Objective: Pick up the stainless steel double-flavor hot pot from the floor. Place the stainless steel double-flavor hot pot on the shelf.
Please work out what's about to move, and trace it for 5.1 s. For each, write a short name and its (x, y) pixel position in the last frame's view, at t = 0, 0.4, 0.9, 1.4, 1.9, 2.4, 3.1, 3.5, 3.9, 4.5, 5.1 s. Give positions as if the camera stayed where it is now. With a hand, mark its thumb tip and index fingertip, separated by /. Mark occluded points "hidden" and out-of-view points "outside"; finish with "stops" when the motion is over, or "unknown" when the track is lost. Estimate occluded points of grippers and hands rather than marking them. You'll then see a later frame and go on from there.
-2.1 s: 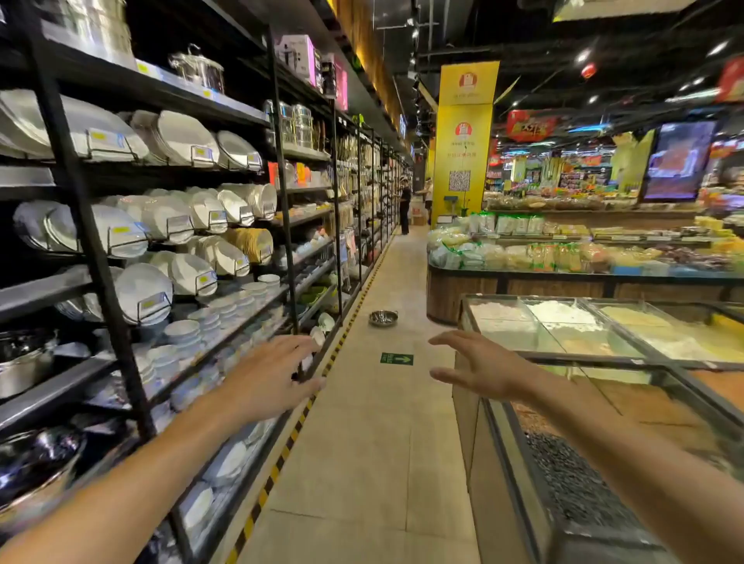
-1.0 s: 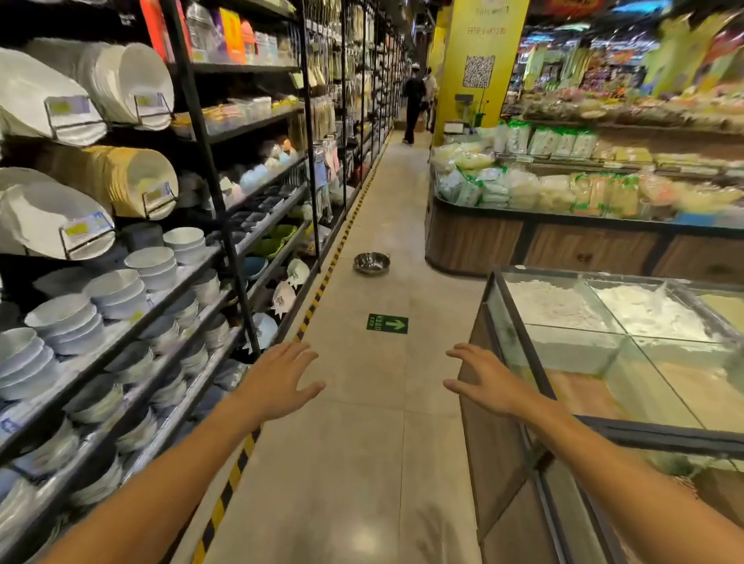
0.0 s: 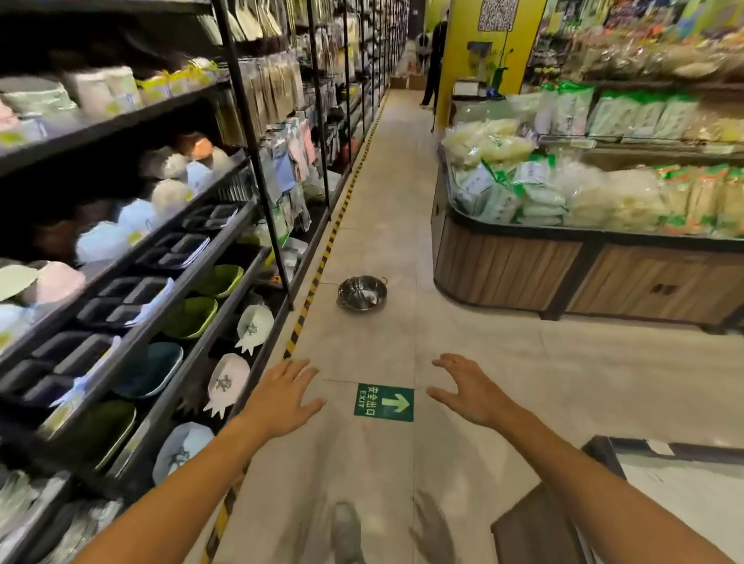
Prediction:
smaller stainless steel divided hot pot: (362, 293) (362, 293) (362, 293) (362, 293) (362, 293) (361, 292) (359, 261) (353, 204) (351, 195) (363, 247) (376, 336)
left hand: (325, 395)/(317, 363) (344, 278)/(338, 266) (359, 225)/(350, 221) (355, 206)/(347, 224) (357, 265)/(348, 271) (352, 299)/(336, 297) (346, 266)/(330, 265) (338, 211)/(321, 206) (342, 203)/(321, 196) (386, 263)/(368, 273) (429, 347)/(436, 378)
right hand: (428, 390)/(435, 363) (412, 278)/(419, 268) (413, 217)/(415, 214) (402, 210)/(402, 211) (396, 260)/(394, 258) (377, 283)/(380, 276) (375, 249)/(377, 243) (372, 190)/(371, 183) (368, 181)/(361, 171) (359, 217)/(334, 208) (343, 299)/(304, 297)

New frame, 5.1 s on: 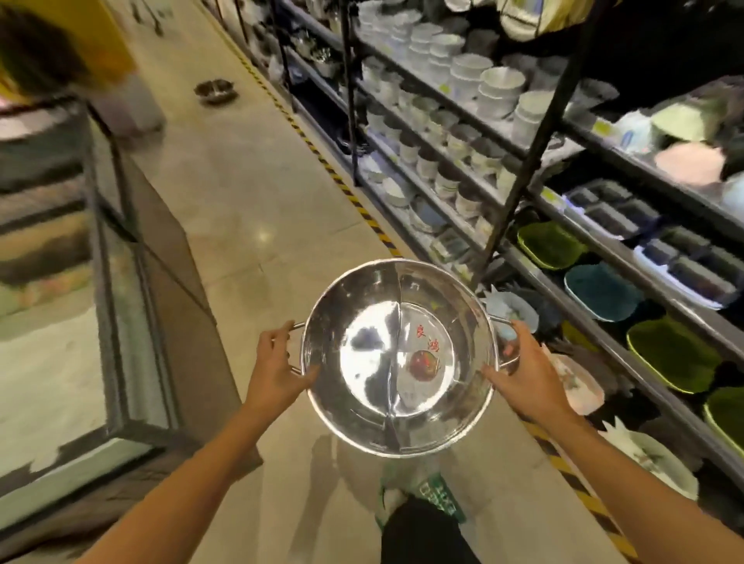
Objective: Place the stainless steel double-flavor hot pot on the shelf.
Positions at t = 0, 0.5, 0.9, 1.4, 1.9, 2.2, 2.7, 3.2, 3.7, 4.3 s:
smaller stainless steel divided hot pot: (399, 357) (318, 222) (261, 158) (240, 98) (222, 52) (211, 31) (223, 16) (254, 35) (293, 105) (316, 109)
left hand: (325, 371)/(297, 322) (266, 250)/(231, 221) (220, 186)/(193, 167) (205, 117)/(185, 102) (193, 68)/(176, 56) (187, 47)/(175, 36) (202, 26)/(194, 16) (238, 39)/(239, 33) (281, 108)/(285, 98) (305, 104)/(308, 96)
right hand: (476, 364)/(509, 315) (377, 216)/(388, 184) (309, 152)/(316, 126) (279, 101)/(288, 82) (256, 55)/(264, 46) (244, 38)/(252, 26) (249, 24)/(264, 20) (274, 48)/(290, 45) (307, 120)/(320, 114) (330, 116)/(342, 111)

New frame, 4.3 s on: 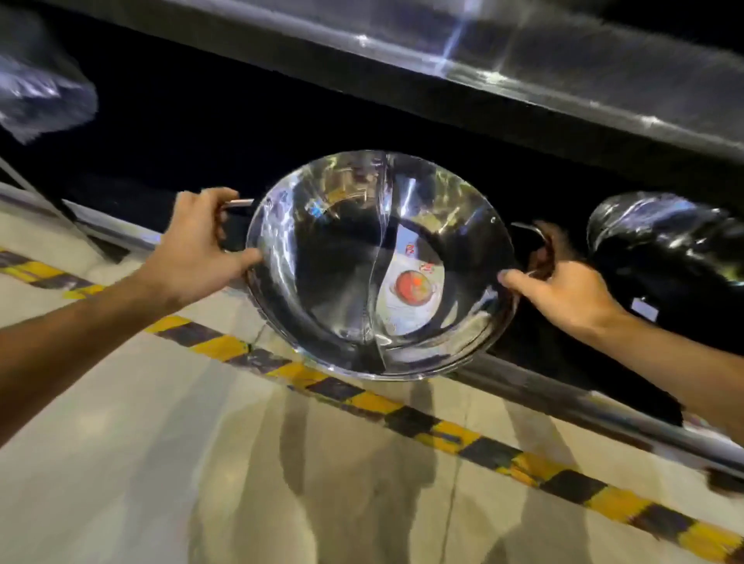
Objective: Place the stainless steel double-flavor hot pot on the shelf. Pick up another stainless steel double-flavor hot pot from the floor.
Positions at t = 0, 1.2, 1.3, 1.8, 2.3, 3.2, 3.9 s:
smaller stainless steel divided hot pot: (382, 264) (413, 221) (412, 221) (417, 224) (424, 218) (417, 202) hidden
left hand: (259, 255)/(238, 196) (334, 223)/(299, 179) (340, 230)/(298, 184) (359, 287)/(326, 238) (377, 281)/(333, 230) (249, 310)/(239, 257) unknown
right hand: (500, 271)/(533, 218) (495, 227)/(528, 204) (488, 240)/(527, 205) (470, 287)/(509, 255) (465, 285)/(508, 266) (338, 303)/(345, 249) unknown

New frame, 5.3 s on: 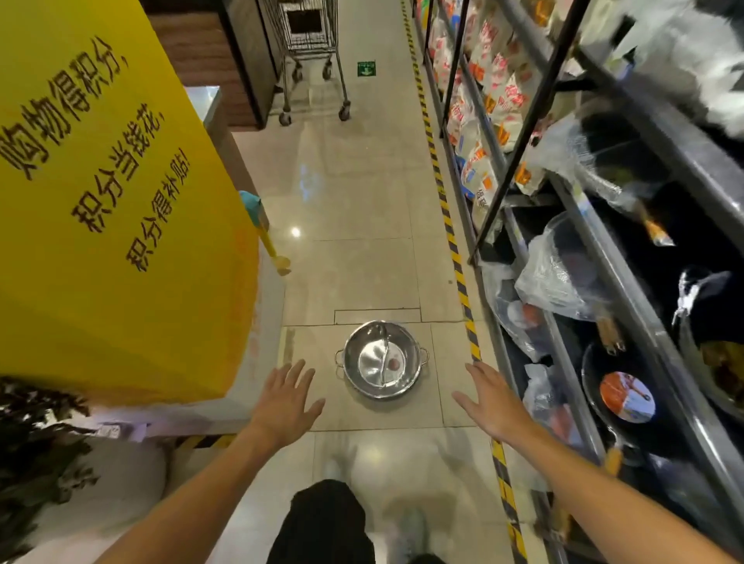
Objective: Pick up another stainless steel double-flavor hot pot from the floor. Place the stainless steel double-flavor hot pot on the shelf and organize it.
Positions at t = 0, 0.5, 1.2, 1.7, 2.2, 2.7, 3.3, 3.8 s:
larger stainless steel divided hot pot: (381, 359) (381, 359) (381, 354) (385, 335) (388, 251) (374, 270) (394, 477) outside
left hand: (323, 396)/(310, 365) (332, 320)/(323, 310) (355, 362)/(341, 348) (351, 342)/(342, 325) (339, 254)/(324, 232) (313, 258)/(301, 226) (321, 423)/(323, 364) outside
right hand: (455, 391)/(468, 363) (432, 320)/(444, 308) (410, 364)/(425, 347) (421, 345)/(434, 327) (440, 268)/(464, 247) (440, 293)/(481, 272) outside/(566, 562) outside

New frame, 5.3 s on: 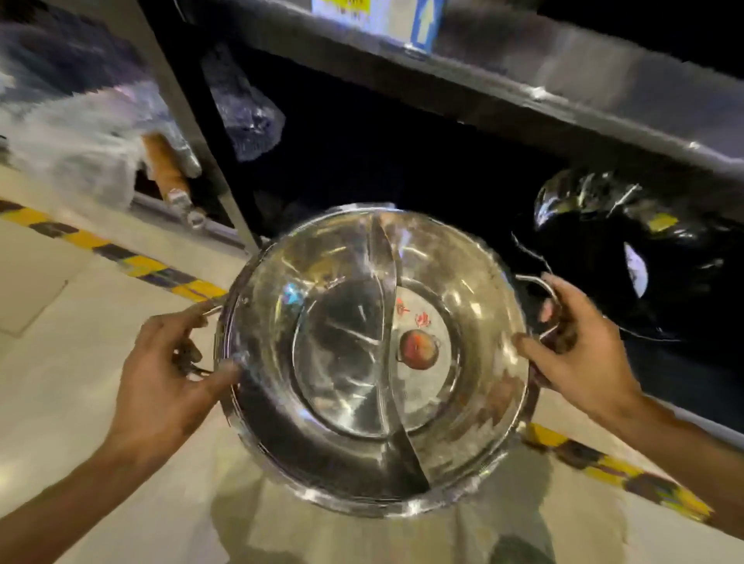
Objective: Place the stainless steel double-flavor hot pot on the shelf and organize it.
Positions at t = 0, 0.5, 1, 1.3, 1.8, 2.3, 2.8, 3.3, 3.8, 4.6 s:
smaller stainless steel divided hot pot: (634, 256) (634, 256) (634, 256) (634, 256) (634, 256) (634, 256) (634, 256) (634, 256) (634, 256) (647, 267)
larger stainless steel divided hot pot: (378, 358) (416, 260) (425, 204) (418, 177) (386, 190) (387, 186) (392, 182) (396, 173) (392, 170) (384, 171)
left hand: (240, 369)/(220, 301) (279, 262)/(258, 207) (312, 208)/(278, 160) (316, 184)/(292, 146) (300, 189)/(284, 157) (331, 226)/(305, 190) (347, 243)/(336, 206) (379, 250)/(373, 209) (342, 229)/(345, 195) (558, 309)/(557, 267)
right hand: (516, 340)/(540, 278) (546, 251)/(560, 210) (548, 200)/(556, 191) (522, 166)/(540, 152) (485, 171)/(508, 153) (467, 229)/(490, 192) (457, 245)/(485, 209) (446, 251)/(476, 209) (424, 268)/(450, 218) (676, 342)/(701, 304)

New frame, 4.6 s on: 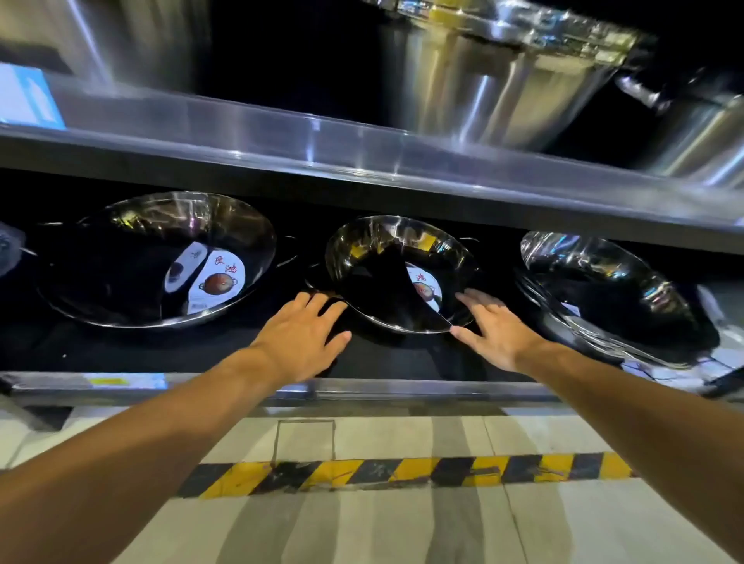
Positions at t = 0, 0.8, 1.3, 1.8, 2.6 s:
smaller stainless steel divided hot pot: (402, 274) (413, 278) stops
left hand: (347, 332)/(341, 298) (367, 316)/(351, 288) (354, 335)/(364, 306) (374, 332)/(356, 288) (304, 308)/(279, 266)
right hand: (455, 327)/(461, 292) (483, 328)/(478, 308) (479, 331)/(489, 299) (471, 333)/(488, 300) (448, 329)/(463, 296)

